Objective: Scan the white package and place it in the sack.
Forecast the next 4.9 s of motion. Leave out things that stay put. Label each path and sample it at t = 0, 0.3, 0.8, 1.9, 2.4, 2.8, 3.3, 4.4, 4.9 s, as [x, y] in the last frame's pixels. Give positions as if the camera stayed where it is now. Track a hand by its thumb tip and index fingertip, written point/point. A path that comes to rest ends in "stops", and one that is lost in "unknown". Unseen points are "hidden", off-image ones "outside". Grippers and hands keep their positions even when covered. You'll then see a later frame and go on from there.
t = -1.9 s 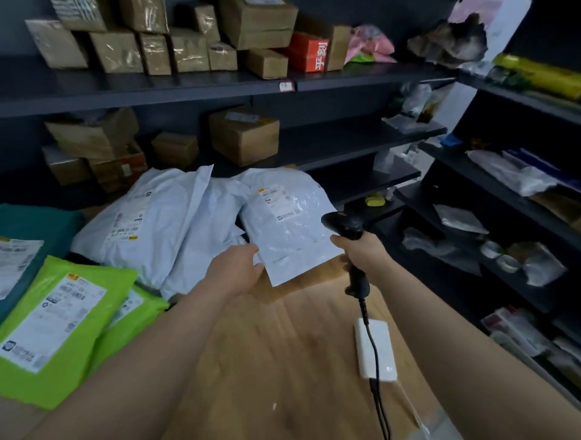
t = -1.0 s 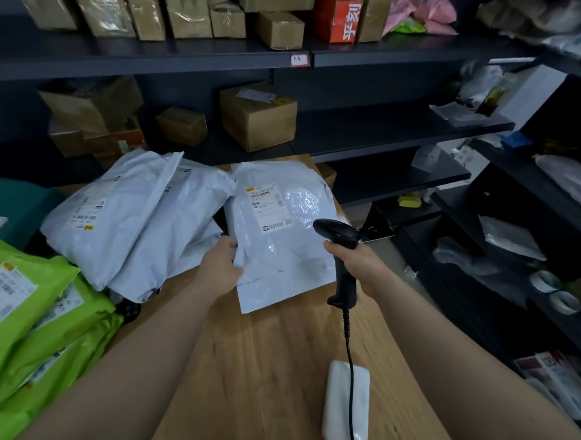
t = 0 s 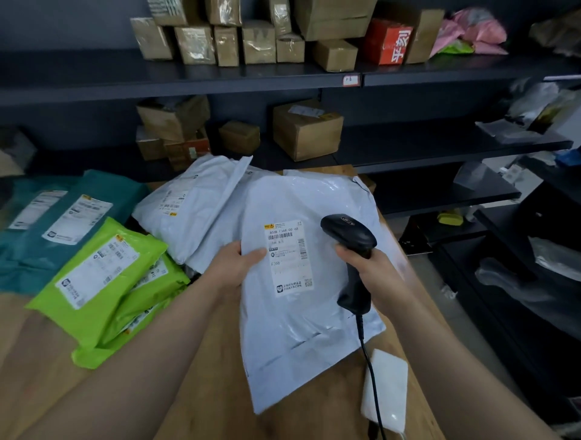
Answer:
black handheld barcode scanner: [355, 258] [287, 270] [234, 298] [175, 309] outside outside outside outside outside
long white mailer package: [301, 281] [225, 284] [185, 302] [90, 360] outside hidden outside outside outside
left hand: [266, 251]/[267, 247] [200, 257]/[208, 256] [161, 269]/[170, 265] [58, 306]/[74, 297] outside unknown
right hand: [336, 246]/[335, 250] [262, 264]/[269, 273] [201, 285]/[212, 298] [145, 300]/[154, 309] outside outside outside outside outside

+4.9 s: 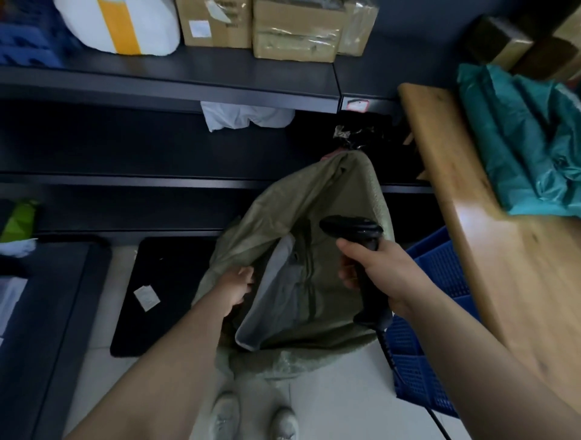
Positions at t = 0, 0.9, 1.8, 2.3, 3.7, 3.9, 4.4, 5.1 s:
black handheld barcode scanner: [365, 261] hidden outside outside outside outside outside outside
left hand: [251, 268]/[252, 272] outside outside outside outside outside outside outside

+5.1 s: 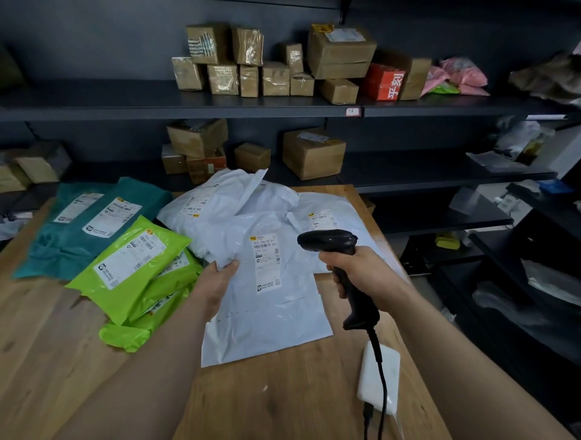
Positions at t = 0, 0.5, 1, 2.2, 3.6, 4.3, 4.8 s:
black handheld barcode scanner: [347, 270] [265, 266] outside outside outside outside outside
white mailer package: [263, 286] [201, 294] outside outside outside hidden hidden
left hand: [238, 261]/[240, 258] [172, 265]/[173, 257] outside outside outside outside outside
right hand: [321, 256]/[326, 268] [240, 256]/[247, 270] outside outside outside outside outside

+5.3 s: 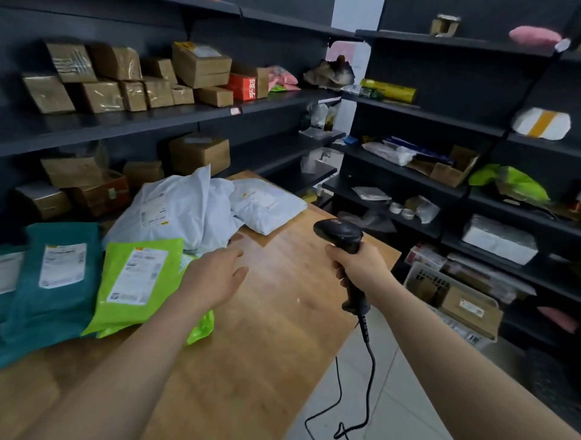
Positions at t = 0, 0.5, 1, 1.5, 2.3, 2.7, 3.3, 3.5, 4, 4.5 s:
black handheld barcode scanner: [348, 258] [330, 201] [320, 201] [310, 207] [318, 201] [304, 202] [309, 211] [313, 212] [322, 208] [304, 205]
small white mailer package: [265, 204] [265, 204] [265, 198] [274, 221] [285, 209] [248, 228] [238, 243] [237, 244] [241, 243] [248, 244]
left hand: [245, 265]/[242, 247] [268, 221]/[262, 223] [262, 229]/[262, 228] [270, 233]/[252, 233] [276, 201]/[272, 203] [235, 222]/[230, 221] [221, 239]/[216, 239] [221, 240]/[214, 242] [221, 236]/[217, 240] [226, 241]/[221, 240]
right hand: [325, 248]/[329, 253] [317, 197]/[318, 201] [309, 197]/[311, 201] [300, 200]/[301, 205] [308, 196]/[305, 200] [290, 201]/[293, 205] [291, 212]/[297, 215] [294, 211]/[302, 214] [302, 208]/[310, 213] [289, 205]/[293, 212]

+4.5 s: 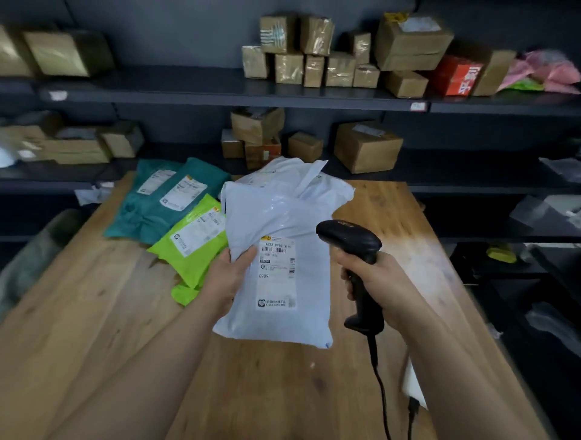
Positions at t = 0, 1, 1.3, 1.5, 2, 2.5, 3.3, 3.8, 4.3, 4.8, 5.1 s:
black handheld barcode scanner: [360, 267] outside outside outside outside [1, 259] outside outside outside [73, 385] [233, 290]
small white mailer package: [277, 265] outside outside outside outside [14, 285] [5, 297] hidden hidden hidden hidden
left hand: [256, 247]/[258, 243] outside outside outside outside [11, 279]/[22, 278] outside/[8, 285] outside outside [74, 273]/[98, 254] [187, 216]/[195, 203]
right hand: [336, 253]/[339, 266] outside outside outside outside [1, 250]/outside outside outside outside [71, 334]/[82, 349] [221, 260]/[227, 269]

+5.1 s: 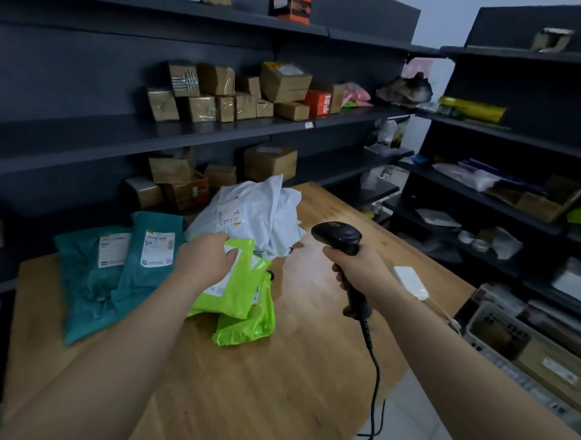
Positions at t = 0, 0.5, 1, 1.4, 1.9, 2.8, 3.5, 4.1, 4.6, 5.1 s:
black handheld barcode scanner: [347, 261] [327, 218] [342, 206] [345, 204] [333, 222] [341, 203] [374, 232] [356, 253] [370, 241] [359, 237]
wide white mailer package: [238, 214] [240, 212] [240, 214] [258, 212] [277, 242] [314, 252] [327, 278] [317, 293] [323, 272] [300, 274]
left hand: [236, 246]/[227, 236] [269, 234]/[241, 229] [271, 242]/[247, 234] [278, 221]/[276, 223] [272, 240]/[237, 230] [314, 214]/[311, 213] [311, 274]/[304, 266] [314, 301]/[287, 322] [305, 260]/[294, 259] [276, 248]/[271, 246]
right hand: [324, 248]/[328, 253] [312, 209]/[315, 216] [328, 200]/[330, 205] [331, 196]/[332, 203] [322, 215]/[321, 218] [334, 198]/[323, 200] [362, 228]/[361, 235] [345, 255]/[344, 257] [357, 242]/[358, 245] [345, 239]/[352, 242]

